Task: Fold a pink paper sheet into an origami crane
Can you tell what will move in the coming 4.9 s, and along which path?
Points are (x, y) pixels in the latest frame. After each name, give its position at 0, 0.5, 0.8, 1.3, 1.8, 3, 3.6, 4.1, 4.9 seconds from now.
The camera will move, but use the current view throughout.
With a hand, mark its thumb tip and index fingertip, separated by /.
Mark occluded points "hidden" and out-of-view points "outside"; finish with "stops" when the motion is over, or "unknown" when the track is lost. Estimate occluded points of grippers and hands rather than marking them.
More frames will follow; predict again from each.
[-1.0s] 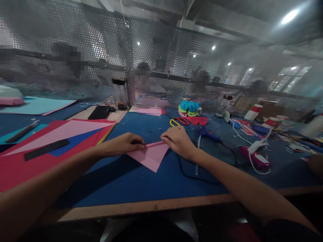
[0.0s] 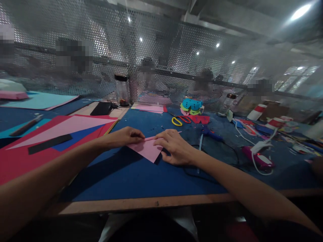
left hand: (144, 141)/(145, 142) (145, 143)/(146, 144) (144, 143)/(148, 143) (145, 143)/(150, 145) (153, 146)/(147, 147) (146, 164)/(150, 155) stops
right hand: (163, 151)/(154, 146) (158, 152)/(157, 151) stops

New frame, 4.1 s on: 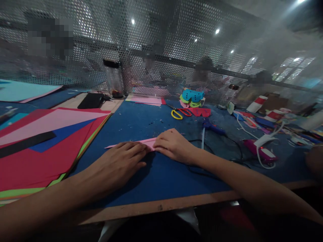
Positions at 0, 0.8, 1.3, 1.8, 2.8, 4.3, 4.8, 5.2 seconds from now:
left hand: (145, 163)/(150, 156) (145, 162)/(150, 154) (144, 161)/(150, 153) (144, 162)/(152, 153) (143, 161)/(153, 153) (141, 159)/(149, 151) (143, 154)/(149, 152) (143, 143)/(147, 135)
right hand: (156, 149)/(155, 148) (156, 149)/(154, 148) (156, 145)/(156, 146) (155, 148)/(155, 147) (159, 149)/(155, 147) (169, 144)/(158, 147) (162, 138)/(161, 137) (160, 136)/(161, 136)

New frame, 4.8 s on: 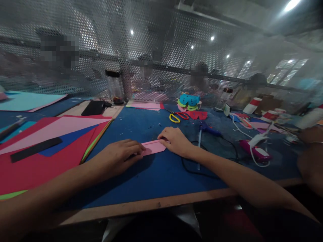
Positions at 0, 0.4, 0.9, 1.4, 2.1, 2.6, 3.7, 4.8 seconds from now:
folded pink paper: (152, 147) (150, 147) (145, 136) (141, 132) (141, 132) (134, 121) (135, 115) (137, 118)
scissors with yellow and red handles: (177, 116) (177, 116) (177, 116) (177, 116) (180, 112) (185, 106) (159, 142) (158, 142)
left hand: (142, 156)/(148, 154) (142, 145)/(146, 138) (138, 133)/(138, 137) (133, 133)/(134, 135) (132, 131)/(133, 133) (126, 123)/(127, 125) (125, 120)/(127, 121) (126, 122)/(129, 123)
right hand: (160, 140)/(159, 140) (158, 139)/(159, 138) (175, 108)/(173, 108) (176, 115)/(178, 111) unknown

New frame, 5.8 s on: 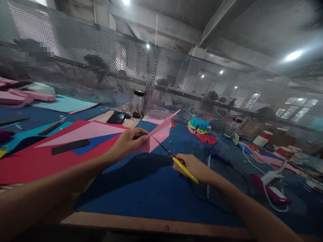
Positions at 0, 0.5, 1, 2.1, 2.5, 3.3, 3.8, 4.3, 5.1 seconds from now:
folded pink paper: (157, 134) (157, 135) (157, 135) (157, 134) (157, 134) (157, 136) (157, 135) (156, 131) (159, 152)
scissors with yellow and red handles: (176, 159) (176, 159) (176, 160) (176, 160) (176, 160) (175, 161) (176, 161) (191, 152) (186, 144)
left hand: (150, 137)/(149, 138) (150, 137)/(150, 138) (149, 137)/(149, 137) (149, 138)/(150, 138) (149, 137)/(150, 138) (151, 138)/(150, 138) (149, 137)/(149, 137) (147, 134)/(147, 134) (152, 149)/(152, 151)
right hand: (173, 168)/(180, 168) (175, 168)/(181, 169) (175, 167)/(182, 169) (175, 167)/(181, 169) (175, 167)/(181, 169) (173, 169)/(175, 170) (175, 170)/(176, 170) (187, 159)/(191, 157) (187, 140)/(188, 139)

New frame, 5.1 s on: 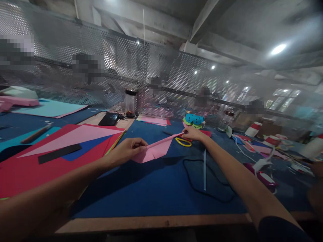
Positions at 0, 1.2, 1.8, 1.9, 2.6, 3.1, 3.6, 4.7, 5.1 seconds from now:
folded pink paper: (155, 150) (150, 172) (154, 175) stops
left hand: (148, 147)/(148, 149) (148, 164)/(151, 163) (149, 171)/(155, 173) (150, 172)/(155, 174) (156, 171)/(156, 173) (156, 169)/(156, 171) stops
right hand: (183, 135)/(184, 134) (161, 177)/(161, 174) (160, 176)/(160, 177) (161, 176)/(159, 175) (160, 174)/(162, 175) stops

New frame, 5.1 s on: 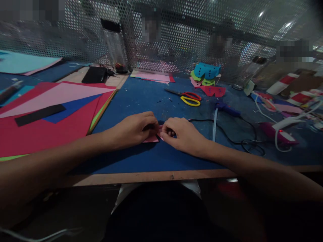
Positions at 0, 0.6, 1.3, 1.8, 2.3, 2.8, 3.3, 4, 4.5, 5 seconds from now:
right hand: (163, 134)/(166, 136) (163, 134)/(166, 137) (163, 134)/(167, 137) (162, 134)/(166, 137) (160, 133)/(166, 136) (163, 135)/(166, 139) (163, 135)/(167, 139) (163, 136)/(160, 136) (161, 136)/(157, 135) (161, 136)/(157, 136)

